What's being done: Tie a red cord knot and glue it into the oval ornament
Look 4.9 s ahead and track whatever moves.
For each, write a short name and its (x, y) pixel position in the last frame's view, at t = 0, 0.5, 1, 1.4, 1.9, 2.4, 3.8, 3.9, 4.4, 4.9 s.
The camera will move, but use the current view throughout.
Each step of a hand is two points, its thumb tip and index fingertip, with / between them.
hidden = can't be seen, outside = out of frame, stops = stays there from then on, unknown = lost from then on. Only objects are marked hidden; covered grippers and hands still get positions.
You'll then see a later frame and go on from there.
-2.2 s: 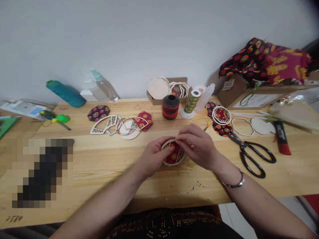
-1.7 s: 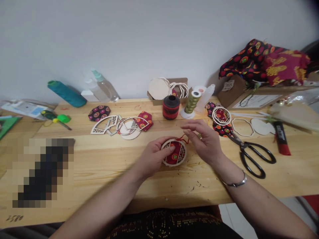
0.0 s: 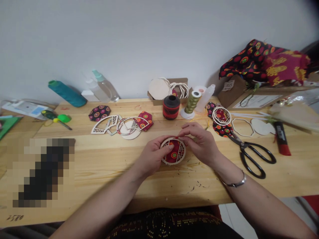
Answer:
red cord loop: (180, 137) (182, 138) (185, 139) (187, 140) (183, 139) (187, 138) (183, 139) (186, 141) (184, 139) hidden
right hand: (182, 136)/(179, 137) (181, 137)/(176, 139) (182, 139)/(179, 141) (181, 139)/(180, 134) (180, 140)/(178, 132) (181, 140)/(178, 133) (182, 134)/(180, 142) (183, 132)/(179, 141) (177, 141)/(177, 141) (177, 141)/(180, 142)

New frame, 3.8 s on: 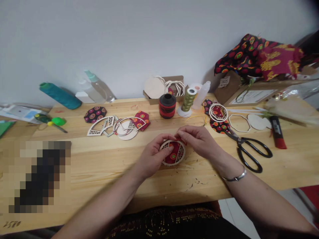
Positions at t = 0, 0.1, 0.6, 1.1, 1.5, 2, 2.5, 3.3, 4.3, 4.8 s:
round wooden lattice ornament with red fabric: (172, 153) (172, 153) (172, 152) (172, 153) (172, 151) (171, 151) (173, 152) (170, 150) (163, 145) (165, 146)
red cord loop: (180, 137) (182, 139) (181, 137) hidden hidden hidden hidden (180, 136) (171, 130) (172, 130)
translucent white glue bottle: (202, 95) (202, 95) (202, 95) (202, 95) (202, 95) (202, 95) (202, 95) (202, 95) (200, 96) (242, 82)
left hand: (174, 147)/(175, 140) (174, 147)/(175, 140) (175, 147)/(170, 137) (175, 147)/(171, 138) (174, 147)/(170, 136) (174, 146)/(170, 136) (177, 149)/(174, 138) (172, 143)/(166, 134) (167, 137)/(160, 131) (167, 138)/(160, 133)
right hand: (178, 133)/(177, 141) (179, 131)/(176, 140) (174, 140)/(174, 140) (173, 140)/(176, 140) (173, 139)/(173, 136) (173, 138)/(171, 132) (176, 139)/(172, 132) (190, 117)/(185, 121) (195, 100)/(199, 95) (224, 95)/(226, 77)

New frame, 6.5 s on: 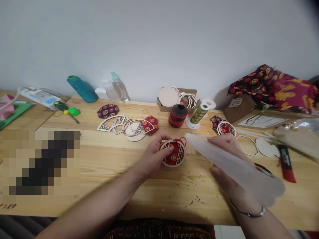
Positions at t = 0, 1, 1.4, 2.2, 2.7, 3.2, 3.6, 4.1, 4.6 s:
red cord loop: (182, 141) (177, 141) (176, 141) (188, 151) (183, 146) (184, 150) (184, 148) (183, 146) (183, 144)
translucent white glue bottle: (234, 169) (211, 144) (210, 144) (210, 148) (212, 143) (210, 149) (209, 149) (206, 156) (217, 143)
left hand: (176, 147)/(171, 140) (175, 146)/(171, 142) (176, 147)/(172, 143) (178, 150)/(175, 146) stops
right hand: (207, 166)/(209, 140) (200, 146)/(208, 137) (199, 147)/(207, 137) (196, 151)/(206, 140) (203, 145)/(210, 138) (196, 151)/(206, 141) (195, 152)/(205, 141) (192, 156)/(200, 146) (206, 144)/(213, 138)

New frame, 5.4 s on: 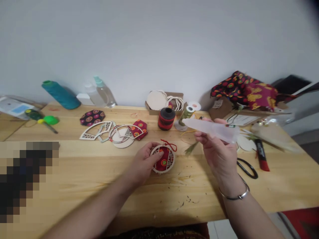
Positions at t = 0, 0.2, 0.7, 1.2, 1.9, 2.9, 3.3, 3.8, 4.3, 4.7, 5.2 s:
translucent white glue bottle: (212, 129) (221, 126) (216, 117) (198, 114) stops
left hand: (166, 151)/(163, 147) (166, 151)/(163, 147) (166, 152)/(164, 147) (165, 152)/(163, 148) (166, 154)/(164, 149) (167, 155)/(165, 151) (167, 154)/(165, 150) (167, 154)/(165, 151) (167, 155)/(165, 151) (169, 156)/(166, 152) (169, 157)/(168, 152)
right hand: (209, 133)/(216, 120) (260, 132)/(224, 120) (209, 118)/(209, 113) (192, 115)/(194, 110) (173, 143)/(171, 143) (174, 145)/(175, 148) (173, 148)/(174, 150) (174, 148)/(174, 150) (171, 147)/(170, 145) (170, 148)/(168, 146) (169, 149)/(167, 146)

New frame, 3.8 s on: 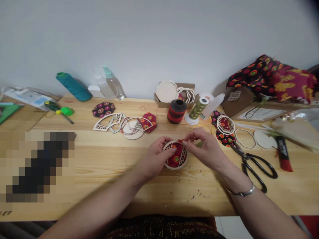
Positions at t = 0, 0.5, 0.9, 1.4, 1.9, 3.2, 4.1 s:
right hand: (185, 141)/(185, 143) (182, 140)/(181, 137) (181, 141)/(179, 139) (180, 142)/(178, 139) (180, 143)/(182, 146) (180, 142)/(180, 140) (179, 141)/(179, 144)

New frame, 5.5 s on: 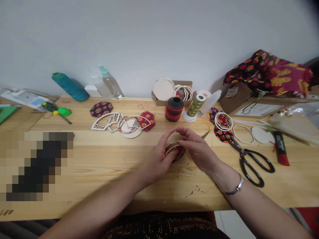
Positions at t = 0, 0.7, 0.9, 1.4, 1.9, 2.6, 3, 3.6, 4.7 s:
red cord loop: hidden (186, 143) (183, 139) (177, 136) (175, 136) (179, 137) (176, 137) (177, 137) hidden
left hand: (179, 150)/(175, 129) (179, 151)/(176, 128) (175, 145)/(168, 125) (174, 143)/(167, 125) (173, 143)/(167, 125) (174, 143)/(168, 126) (174, 144)/(168, 126) (175, 144)/(168, 126) (176, 147)/(171, 127)
right hand: (180, 143)/(177, 130) (184, 134)/(182, 128) (189, 126)/(186, 125) (182, 136)/(178, 135) (183, 139)/(176, 138) (179, 137)/(178, 133) (181, 139)/(175, 137) (180, 143)/(173, 142) (178, 139)/(175, 132)

